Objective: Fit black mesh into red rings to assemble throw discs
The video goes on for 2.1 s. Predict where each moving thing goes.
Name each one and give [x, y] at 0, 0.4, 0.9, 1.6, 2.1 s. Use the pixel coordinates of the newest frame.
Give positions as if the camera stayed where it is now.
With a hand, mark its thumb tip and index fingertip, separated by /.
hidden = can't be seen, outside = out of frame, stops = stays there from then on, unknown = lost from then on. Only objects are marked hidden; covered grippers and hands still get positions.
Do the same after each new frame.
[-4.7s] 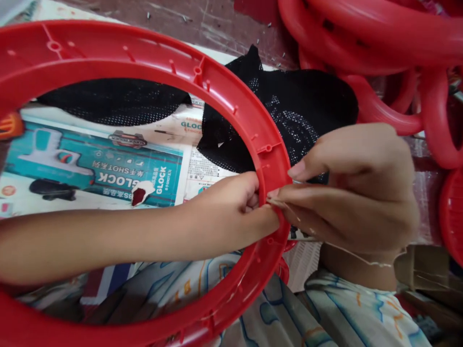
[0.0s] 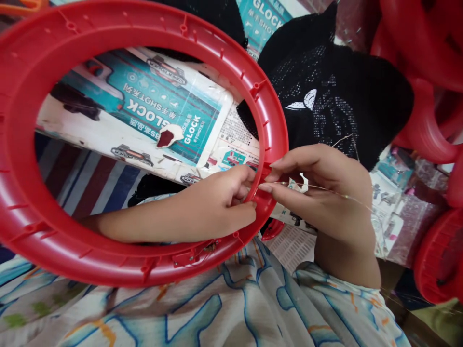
thin LED light wire: [336, 194] [333, 192] [335, 210] [340, 189] [330, 169]
left hand: [257, 207]/[259, 196] [258, 200]/[264, 196] [261, 197]/[272, 198] [255, 206]/[260, 197] [255, 206]/[262, 191]
right hand: [262, 181]/[271, 170] [265, 178]/[271, 164] [262, 188]/[262, 172] [274, 182]/[281, 163] [269, 168]/[278, 141]

